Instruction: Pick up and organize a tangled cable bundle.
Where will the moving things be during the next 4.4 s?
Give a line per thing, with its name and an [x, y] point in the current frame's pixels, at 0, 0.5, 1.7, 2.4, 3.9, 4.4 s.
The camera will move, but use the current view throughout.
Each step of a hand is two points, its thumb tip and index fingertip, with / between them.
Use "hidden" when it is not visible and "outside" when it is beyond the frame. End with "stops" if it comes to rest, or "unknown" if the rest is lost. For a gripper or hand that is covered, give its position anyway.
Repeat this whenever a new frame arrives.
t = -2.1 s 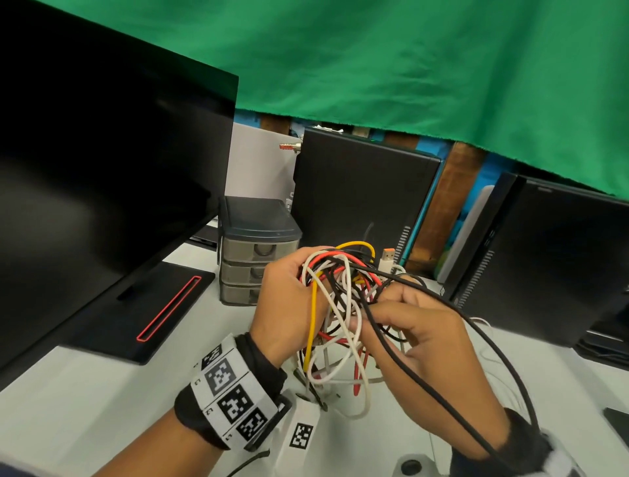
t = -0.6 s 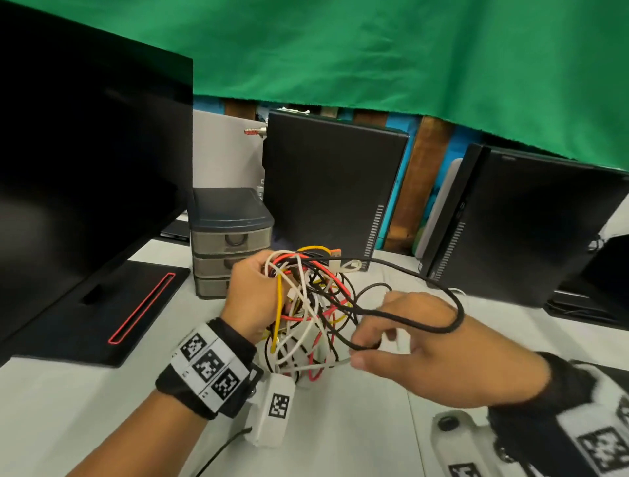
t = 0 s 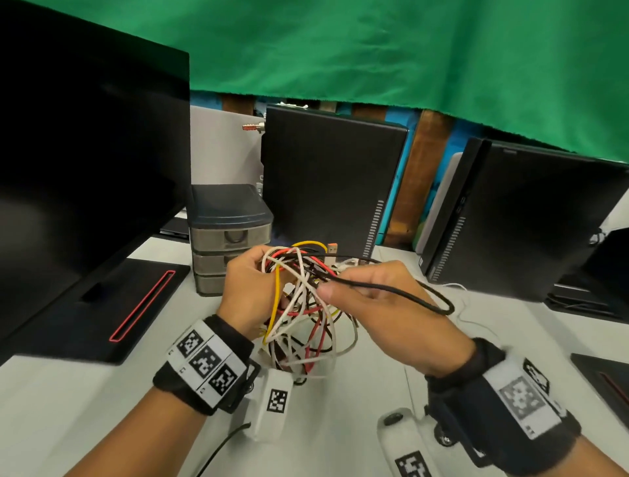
tangled bundle of multicolored cables: [305, 305] [356, 351] [350, 349] [353, 343] [275, 273] [320, 285]
left hand: [299, 268]/[295, 255] [358, 320]/[365, 310] [338, 319]/[346, 301] [350, 310]/[358, 293] [252, 240]/[250, 234] [299, 247]/[302, 236]
right hand: [321, 286]/[316, 301] [391, 439]/[381, 416] [411, 405]/[396, 411] [380, 398]/[377, 397] [549, 329]/[545, 350] [418, 372]/[425, 356]

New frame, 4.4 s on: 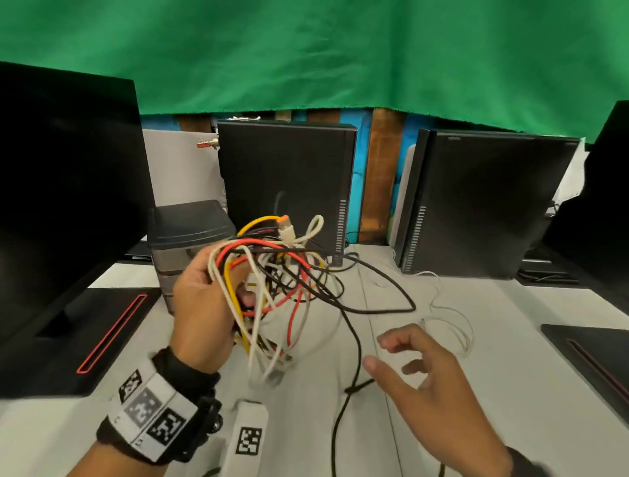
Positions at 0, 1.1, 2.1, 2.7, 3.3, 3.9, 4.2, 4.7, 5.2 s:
tangled bundle of multicolored cables: [270, 290] [336, 332] [351, 361] [347, 375] [342, 374] [297, 347] [274, 332] [275, 337] [270, 350]
left hand: [245, 256]/[248, 245] [319, 310]/[317, 283] [352, 341]/[357, 301] [356, 353]/[363, 317] [347, 353]/[366, 329] [294, 317]/[308, 295] [264, 298]/[276, 276] [275, 306]/[287, 282] [280, 322]/[294, 302]
right hand: [368, 362]/[379, 346] [378, 355]/[375, 371] [391, 367]/[379, 373] [374, 382]/[372, 389] [466, 310]/[485, 318] [571, 271]/[573, 260] [571, 278]/[588, 261] unknown

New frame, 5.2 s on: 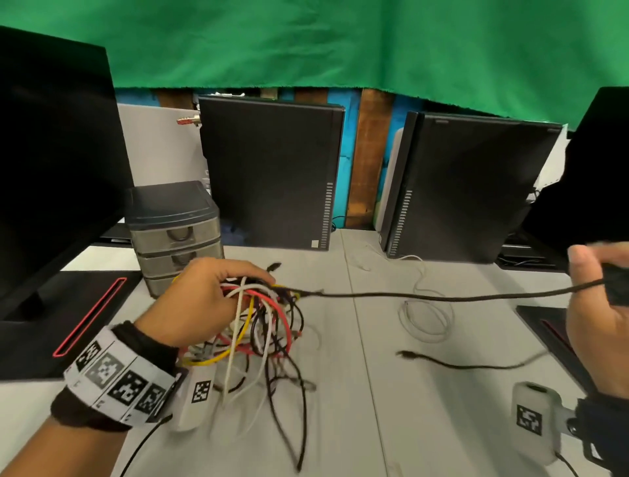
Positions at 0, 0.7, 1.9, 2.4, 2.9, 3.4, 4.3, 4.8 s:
tangled bundle of multicolored cables: [254, 329] [298, 330] [326, 369] [322, 380] [314, 387] [306, 392] [316, 324] [329, 323]
left hand: [264, 302]/[278, 282] [300, 309]/[306, 272] [310, 338]/[339, 302] [327, 342]/[339, 322] [315, 355]/[324, 332] [320, 338]/[298, 338] [290, 281]/[305, 246] [319, 305]/[311, 266]
right hand: [580, 287]/[598, 281] [388, 351]/[371, 316] [402, 329]/[389, 324] [379, 342]/[364, 321] [371, 340]/[357, 330] [350, 358]/[333, 344] [384, 359]/[362, 333] [332, 363]/[343, 366]

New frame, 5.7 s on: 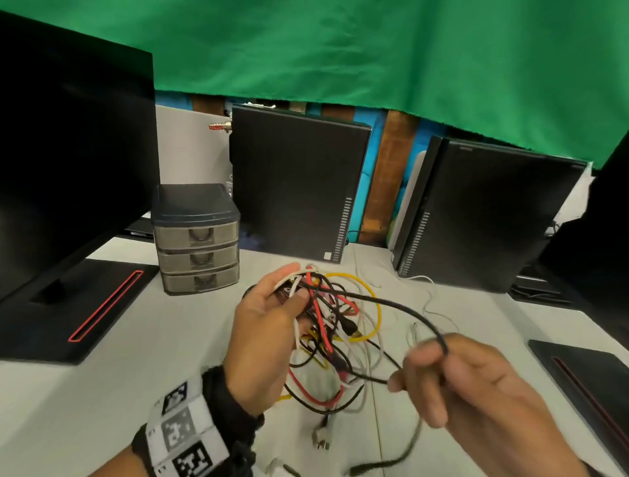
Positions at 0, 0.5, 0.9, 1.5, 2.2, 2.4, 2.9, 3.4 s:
tangled bundle of multicolored cables: [326, 332] [317, 324] [295, 317] [331, 331] [280, 302] [284, 301] [314, 319] [316, 336]
left hand: [302, 293]/[307, 264] [317, 296]/[321, 268] [270, 266]/[270, 243] [321, 303]/[328, 287] [270, 266]/[270, 249] [279, 268]/[279, 253] [309, 281]/[319, 266] [300, 275]/[304, 256]
right hand: [445, 350]/[397, 347] [384, 360]/[371, 369] [444, 414]/[428, 432] [388, 366]/[409, 413] [418, 334]/[433, 302] [341, 382]/[351, 319] [362, 351]/[350, 339] [373, 390]/[373, 407]

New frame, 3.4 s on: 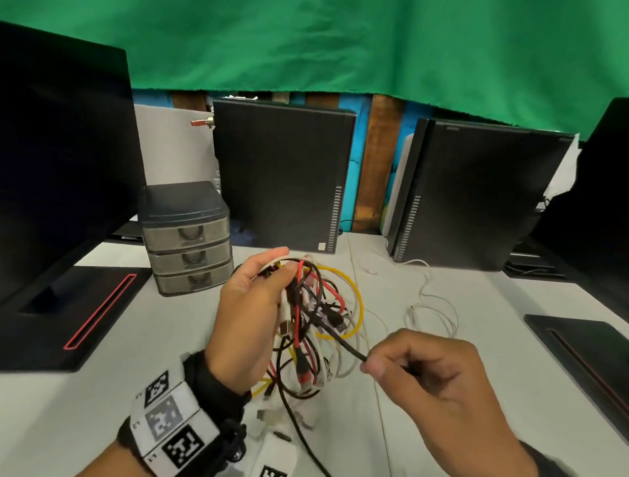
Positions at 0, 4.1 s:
left hand: [291, 265]/[294, 246] [286, 260]/[299, 260]
right hand: [367, 373]/[368, 390] [443, 313]/[439, 335]

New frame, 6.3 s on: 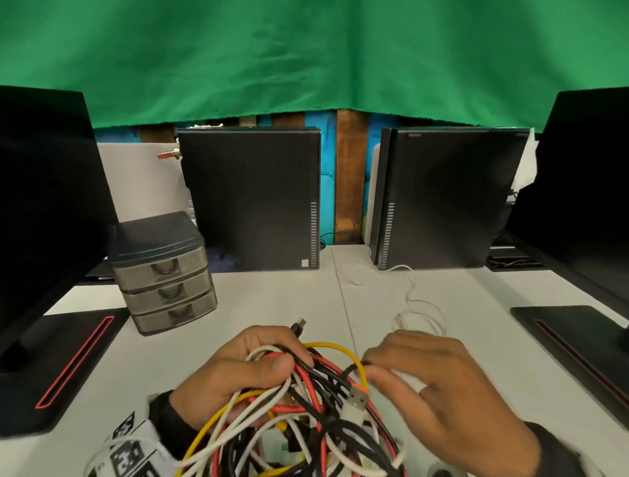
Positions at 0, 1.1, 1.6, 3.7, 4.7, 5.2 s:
tangled bundle of multicolored cables: [300, 418] [341, 424] [323, 419] [265, 331] [304, 411] [308, 381]
left hand: [299, 349]/[322, 350] [314, 353]/[332, 354] [294, 348]/[312, 350] unknown
right hand: [360, 365]/[354, 373] [487, 262]/[472, 267] [465, 287]/[471, 255] [315, 374]/[304, 359] [367, 347]/[348, 344] [363, 351]/[353, 342]

